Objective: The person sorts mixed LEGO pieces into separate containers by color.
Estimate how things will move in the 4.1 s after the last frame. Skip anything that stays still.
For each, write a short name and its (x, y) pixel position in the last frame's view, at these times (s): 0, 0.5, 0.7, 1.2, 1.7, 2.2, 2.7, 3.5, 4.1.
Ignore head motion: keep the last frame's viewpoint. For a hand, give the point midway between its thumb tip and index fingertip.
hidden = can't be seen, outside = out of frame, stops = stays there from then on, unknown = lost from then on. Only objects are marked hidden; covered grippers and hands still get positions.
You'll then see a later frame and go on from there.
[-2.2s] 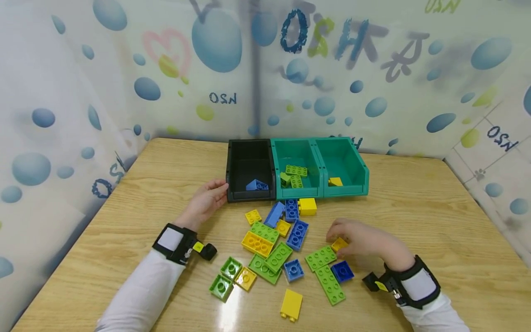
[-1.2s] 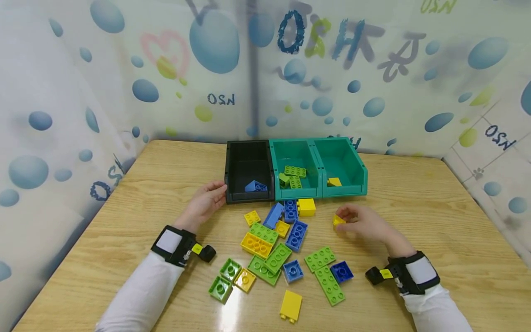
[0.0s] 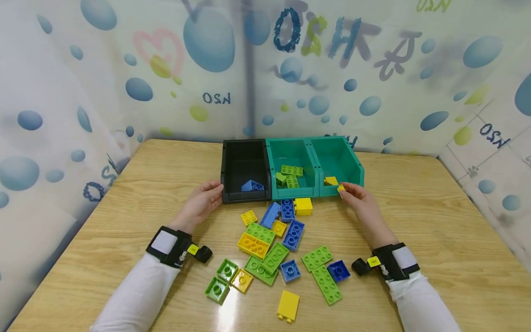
small yellow square brick: (341, 188) (333, 169) (329, 166) (328, 169) (327, 172) stops
right hand: (337, 186) (330, 168) (325, 165) (321, 171) (321, 172) (321, 178) (305, 194) (297, 210) (303, 217)

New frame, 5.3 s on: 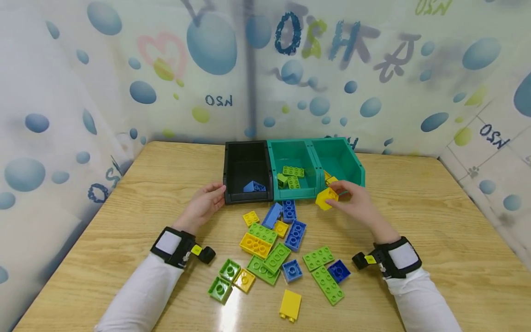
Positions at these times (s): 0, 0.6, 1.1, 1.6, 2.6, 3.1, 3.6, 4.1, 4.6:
tall yellow brick: (326, 198) (334, 172) (330, 171) stops
right hand: (323, 194) (331, 169) (326, 169) (326, 174) (332, 181) (322, 215) (317, 245) (316, 271) (311, 267)

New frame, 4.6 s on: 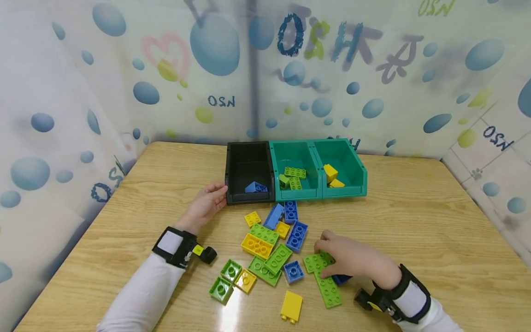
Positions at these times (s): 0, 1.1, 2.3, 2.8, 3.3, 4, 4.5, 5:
lime green 2x4 plate: (318, 261) (313, 250) (308, 179) (302, 179) (301, 181) (299, 185) stops
right hand: (313, 268) (311, 253) (306, 180) (299, 181) (302, 183) (301, 193) (316, 213) (320, 245)

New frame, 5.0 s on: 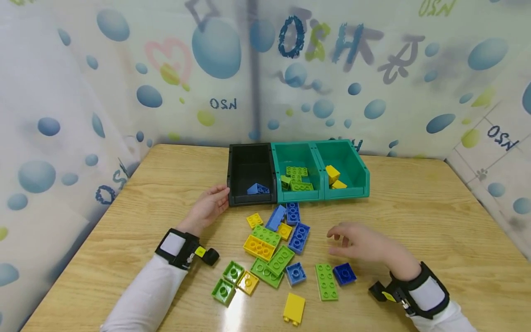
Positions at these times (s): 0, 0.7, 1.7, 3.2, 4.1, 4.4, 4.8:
dark blue square brick: (344, 274) (339, 272) (339, 247) (289, 197) (261, 182) (261, 188) (264, 187)
right hand: (322, 246) (323, 279) (324, 253) (281, 198) (257, 179) (256, 185) (256, 185)

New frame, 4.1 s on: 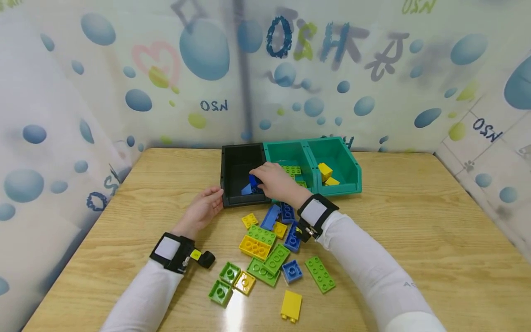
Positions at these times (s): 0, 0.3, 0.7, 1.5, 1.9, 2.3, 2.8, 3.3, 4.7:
blue 2x4 brick: (293, 238) (293, 238) (293, 238) (293, 238) (293, 238) (296, 237) (299, 239) (302, 239) (270, 181)
right hand: (249, 179) (250, 185) (249, 185) (279, 205) (288, 224) (291, 234) (294, 239) (298, 240) (270, 181)

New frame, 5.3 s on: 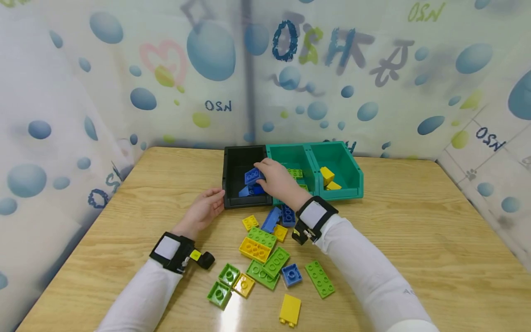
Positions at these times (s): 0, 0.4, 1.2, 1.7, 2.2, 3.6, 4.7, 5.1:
lime green 2x4 plate: (320, 279) (320, 279) (320, 279) (320, 279) (320, 279) (315, 276) (314, 275) (312, 259)
right hand: (251, 173) (247, 178) (252, 189) (280, 185) (300, 215) (297, 286) (304, 282) (300, 263)

